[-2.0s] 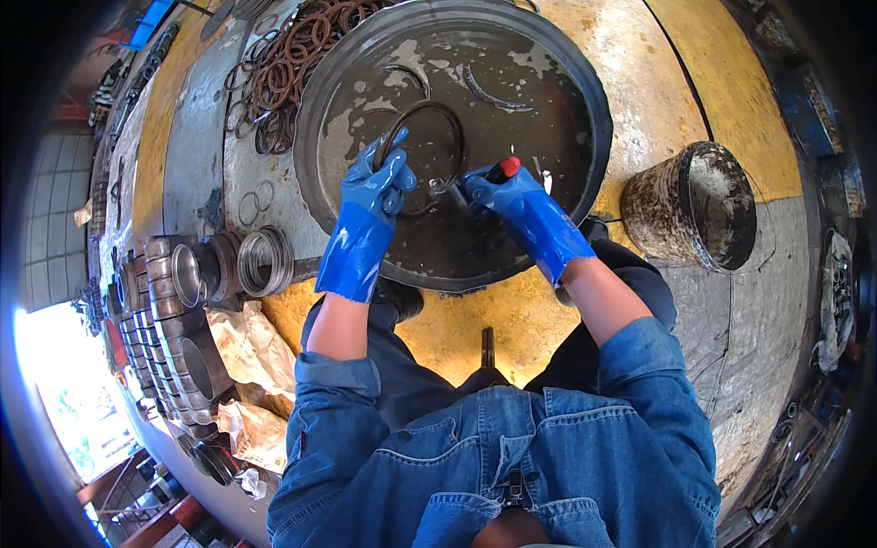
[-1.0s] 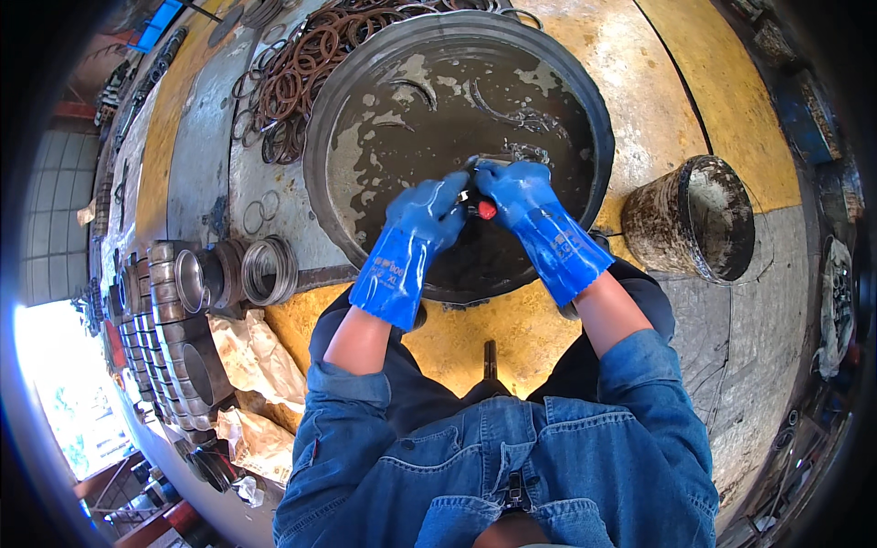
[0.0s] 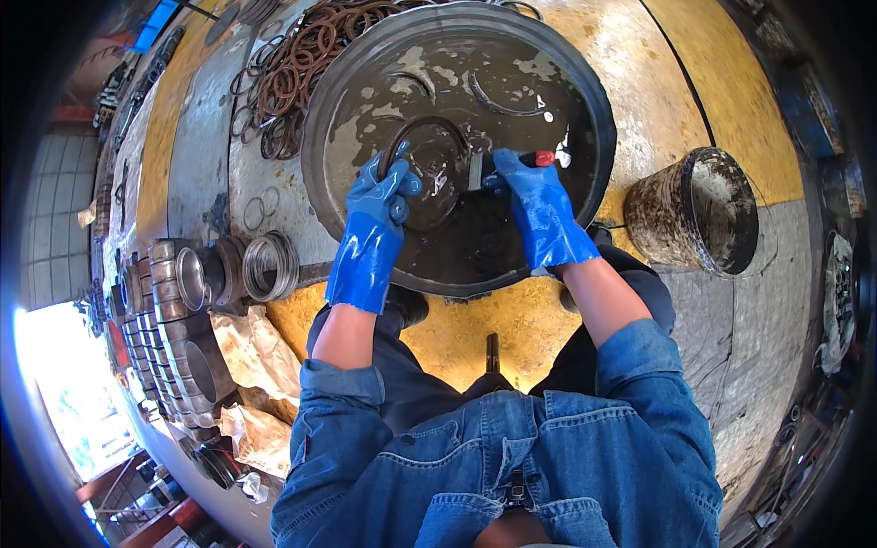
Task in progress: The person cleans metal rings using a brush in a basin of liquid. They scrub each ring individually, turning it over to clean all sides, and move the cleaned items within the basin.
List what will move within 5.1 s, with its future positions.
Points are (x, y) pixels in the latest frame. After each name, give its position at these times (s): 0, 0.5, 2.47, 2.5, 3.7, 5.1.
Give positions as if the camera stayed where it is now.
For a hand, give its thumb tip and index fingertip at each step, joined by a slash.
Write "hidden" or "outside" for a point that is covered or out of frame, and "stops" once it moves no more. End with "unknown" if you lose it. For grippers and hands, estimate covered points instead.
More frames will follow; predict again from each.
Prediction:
red-tipped brush: (504, 164) (472, 165) (481, 179) (482, 179) (478, 187) (486, 167)
left hand: (401, 165)/(402, 152) (413, 167)/(412, 152) (398, 159)/(404, 145) (400, 159)/(406, 146) (421, 170)/(425, 158) (384, 160)/(413, 157)
right hand: (499, 161)/(494, 168) (472, 174)/(452, 153) (481, 182)/(470, 167) (484, 178)/(471, 161) (476, 194)/(472, 183) (481, 171)/(473, 157)

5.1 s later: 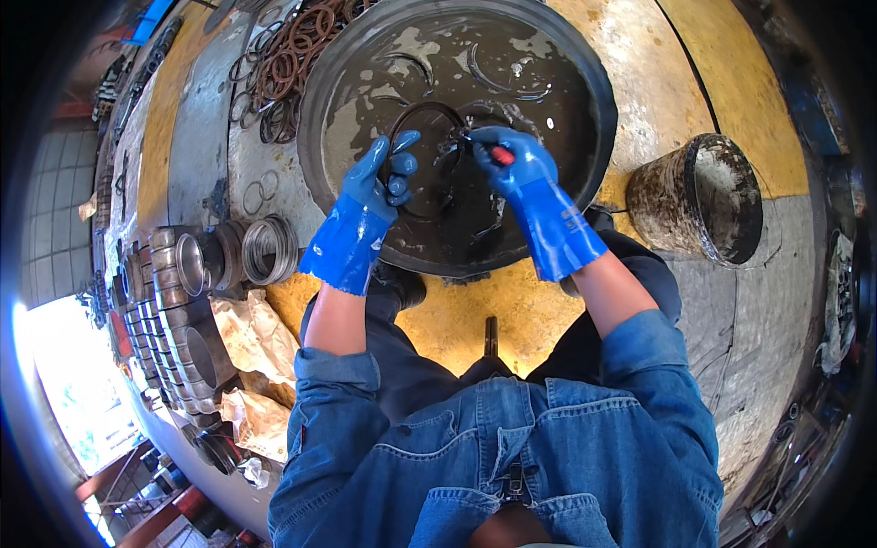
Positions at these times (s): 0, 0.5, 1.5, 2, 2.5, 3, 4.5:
red-tipped brush: (485, 147) (476, 162) (550, 105) (566, 98) (570, 92) (547, 101) (448, 156)
dark metal ring: (426, 159) (412, 148) (420, 135) (478, 177) outside hidden hidden
left hand: (380, 139)/(411, 136) (365, 133)/(402, 127) (456, 184)/(449, 177) (491, 237)/(486, 232) outside (402, 126)/(384, 136) (410, 184)/(411, 171)
right hand: (479, 151)/(471, 136) (468, 169)/(462, 153) (539, 99)/(538, 91) (564, 103)/(560, 94) (556, 87)/(552, 80) (532, 89)/(526, 84) (424, 168)/(414, 153)

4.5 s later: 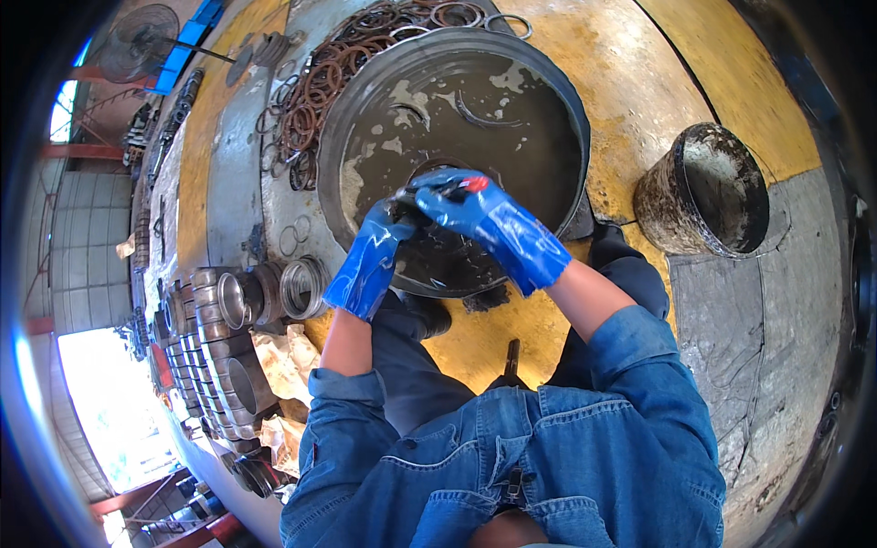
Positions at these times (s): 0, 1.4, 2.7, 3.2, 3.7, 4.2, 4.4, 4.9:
red-tipped brush: (441, 189) (460, 242) (509, 168) (508, 176) (473, 210) (452, 207) (467, 194) (455, 201)
rusty brown metal ring: (449, 185) (435, 201) (432, 210) (432, 197) (437, 189) stops
left hand: (415, 217)/(418, 206) (422, 197)/(430, 203) (401, 193)/(404, 192) (399, 181)/(406, 189) (409, 183)/(407, 181) (417, 188)/(416, 192) (418, 189)/(413, 187) (425, 187)/(414, 183)
right hand: (420, 202)/(413, 189) (452, 250)/(434, 242) (505, 173)/(504, 180) (505, 162)/(498, 168) (458, 218)/(465, 220) (465, 208)/(439, 185) (466, 203)/(468, 188) (455, 203)/(437, 180)

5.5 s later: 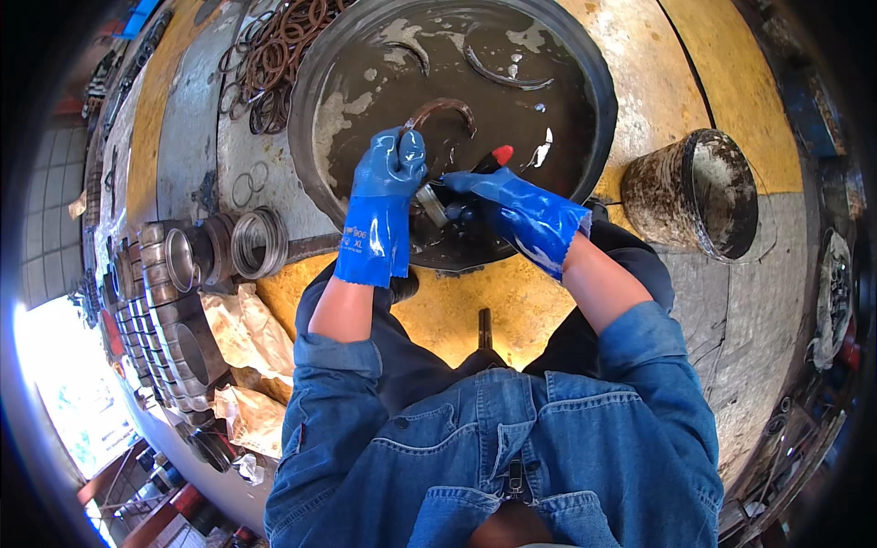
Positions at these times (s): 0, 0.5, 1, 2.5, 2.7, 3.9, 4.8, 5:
red-tipped brush: (463, 182) (478, 143) (467, 160) (476, 139) (493, 128) (447, 200) (507, 105) (510, 96)
rusty brown metal ring: (437, 148) (436, 148) (414, 132) (433, 155) (421, 152) (424, 176) (423, 150) (425, 159)
left hand: (415, 143)/(404, 134) (414, 142)/(404, 135) (377, 131)/(380, 131) (435, 168)/(431, 150) (422, 168)/(413, 154) (414, 137)/(439, 140) (387, 141)/(402, 141) (353, 140)/(385, 141)
right hand: (455, 174)/(445, 182) (475, 147)/(470, 132) (459, 157)/(450, 162) (452, 140)/(451, 136) (482, 117)/(475, 123) (440, 192)/(424, 174) (511, 104)/(499, 104) (525, 94)/(511, 94)

